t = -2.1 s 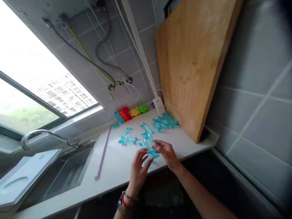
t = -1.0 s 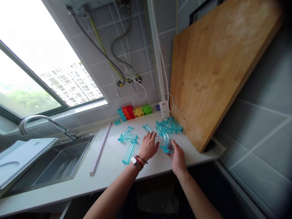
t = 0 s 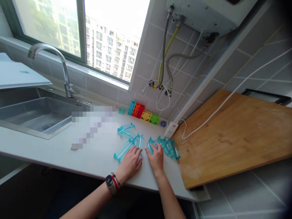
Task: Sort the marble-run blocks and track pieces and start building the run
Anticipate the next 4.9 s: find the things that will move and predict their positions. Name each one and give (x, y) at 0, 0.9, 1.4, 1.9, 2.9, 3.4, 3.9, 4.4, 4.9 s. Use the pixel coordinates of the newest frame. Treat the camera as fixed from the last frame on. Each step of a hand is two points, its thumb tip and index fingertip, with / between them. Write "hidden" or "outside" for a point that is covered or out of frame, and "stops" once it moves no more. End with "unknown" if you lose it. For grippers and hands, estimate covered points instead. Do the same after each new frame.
straight teal track piece: (125, 149) (125, 149) (125, 149) (125, 149) (120, 134) (125, 140) stops
straight teal track piece: (139, 142) (138, 144) (142, 146) (148, 154) (134, 145) (133, 137) (133, 138) (126, 139) (125, 139)
left hand: (141, 159)/(144, 151) (141, 158)/(144, 154) (140, 158)/(145, 156) (144, 167)/(145, 168) (119, 138)/(123, 135) (124, 143)/(126, 141) (123, 143)/(124, 142) (125, 137)/(125, 134) (125, 137)/(126, 135)
right hand: (148, 149)/(150, 145) (151, 146)/(152, 144) (148, 151)/(148, 147) (149, 151)/(149, 146) (142, 141)/(137, 139) (139, 137)/(137, 135) (138, 136)/(135, 137) (131, 137)/(128, 137) (129, 139)/(130, 137)

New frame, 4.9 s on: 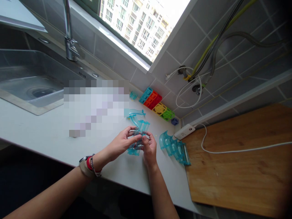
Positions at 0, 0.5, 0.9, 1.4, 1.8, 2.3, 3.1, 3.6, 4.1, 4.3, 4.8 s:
straight teal track piece: (136, 137) (133, 137) (142, 138) (188, 154) (186, 152) (186, 152) (184, 151) (184, 151) stops
straight teal track piece: (142, 137) (139, 138) (147, 139) (192, 154) (189, 152) (189, 152) (187, 151) (188, 151) (188, 151) (189, 151) (192, 153)
left hand: (142, 135)/(140, 129) (141, 134)/(140, 130) (143, 135)/(140, 128) (141, 132)/(141, 136) (142, 134)/(142, 138) (142, 135)/(142, 139) (143, 135)/(142, 140) (143, 136)/(142, 140) (143, 136)/(142, 140) (143, 136)/(142, 140) (144, 142)/(144, 145)
right hand: (144, 136)/(143, 133) (141, 138)/(142, 133) (146, 141)/(148, 133) (191, 152)/(192, 150) (189, 149)/(191, 147) (189, 150)/(191, 149) (189, 150)/(189, 147) (189, 150)/(190, 148) (188, 148)/(190, 146) (191, 149)/(192, 148) (150, 149)/(148, 144)

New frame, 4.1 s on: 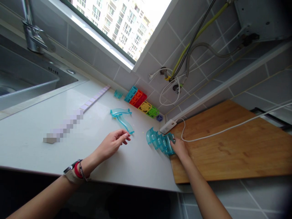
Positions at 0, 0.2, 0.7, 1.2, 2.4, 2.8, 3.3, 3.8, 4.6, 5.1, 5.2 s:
wavy teal track piece: (121, 112) (121, 112) (121, 112) (121, 112) (133, 103) (137, 116) (118, 124) (121, 127) stops
wavy teal track piece: (125, 124) (125, 124) (125, 124) (133, 124) (134, 127) (147, 125) (148, 126) (149, 130) (145, 132) (145, 132) (147, 132)
left hand: (130, 134)/(130, 138) (130, 134)/(130, 138) (132, 140)/(132, 143) (132, 145)/(132, 145) (134, 110)/(133, 102) (142, 123)/(137, 114) (125, 124)/(123, 119) (125, 124)/(125, 124) (125, 127)/(121, 119) (127, 129)/(125, 125) (127, 127)/(125, 123)
right hand: (172, 141)/(173, 139) (173, 141)/(175, 140) (137, 145)/(136, 141) (125, 132)/(127, 125) (127, 131)/(125, 129) (134, 127)/(136, 127) (135, 126)/(133, 122) (138, 126)/(134, 130) (135, 128)/(132, 129) (136, 127)/(131, 129) (139, 126)/(130, 128)

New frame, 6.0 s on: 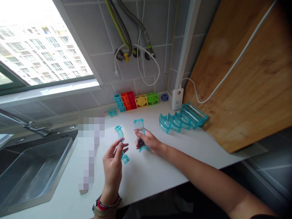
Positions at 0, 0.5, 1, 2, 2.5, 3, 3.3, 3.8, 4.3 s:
wavy teal track piece: (122, 144) (124, 143) (124, 144) (131, 146) (131, 146) (131, 146) (132, 146) (129, 148) (133, 146)
wavy teal track piece: (141, 135) (142, 139) (141, 134) (136, 144) (136, 142) (136, 143) stops
left hand: (123, 144)/(123, 139) (125, 144)/(125, 139) (124, 143)/(122, 138) (133, 145)/(132, 139) (133, 146)/(132, 140) (135, 147)/(133, 140) (130, 144)/(133, 139) (131, 145)/(127, 136) (130, 145)/(125, 134)
right hand: (135, 130)/(135, 131) (140, 129)/(134, 130) (142, 124)/(138, 126) (132, 137)/(130, 136) (135, 132)/(134, 133) (134, 134)/(133, 133) (134, 134)/(138, 133) (131, 141)/(134, 138) (134, 144)/(134, 137)

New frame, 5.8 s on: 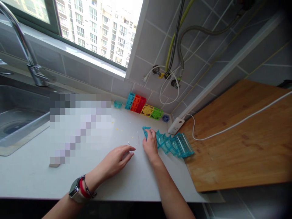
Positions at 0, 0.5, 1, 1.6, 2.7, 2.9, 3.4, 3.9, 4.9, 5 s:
purple and white snake puzzle: (81, 134) (81, 134) (81, 134) (94, 121) (90, 168) (91, 163) (96, 167) (105, 165) (109, 175) (107, 177)
left hand: (133, 154)/(137, 151) (133, 154)/(136, 153) (130, 157)/(135, 153) (104, 127)/(104, 121) outside/(44, 202) (47, 215)/(49, 197) (140, 139)/(135, 142) (133, 141)/(128, 145) (136, 144)/(131, 149) (135, 145)/(130, 150)
right hand: (147, 138)/(145, 130) (131, 141)/(129, 142) (128, 143)/(129, 150) (127, 141)/(126, 144) (134, 134)/(128, 135) (138, 137)/(132, 138) (143, 136)/(134, 133) (136, 138)/(130, 143) (134, 139)/(131, 145) (133, 140)/(130, 146)

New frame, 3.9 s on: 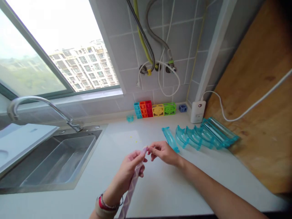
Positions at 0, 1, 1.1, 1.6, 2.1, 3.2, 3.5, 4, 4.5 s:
purple and white snake puzzle: (134, 181) (139, 189) (138, 192) (138, 198) (140, 198) stops
left hand: (147, 152)/(147, 156) (152, 154)/(152, 159) (151, 155)/(151, 160) (153, 158)/(151, 161) (150, 156)/(156, 165) (154, 162)/(157, 167) stops
right hand: (149, 148)/(148, 153) (149, 149)/(151, 155) (148, 150)/(150, 156) (148, 152)/(155, 159) (149, 150)/(155, 157) (149, 153)/(151, 157) (148, 155)/(149, 158) (148, 155)/(150, 160) (147, 156)/(151, 157)

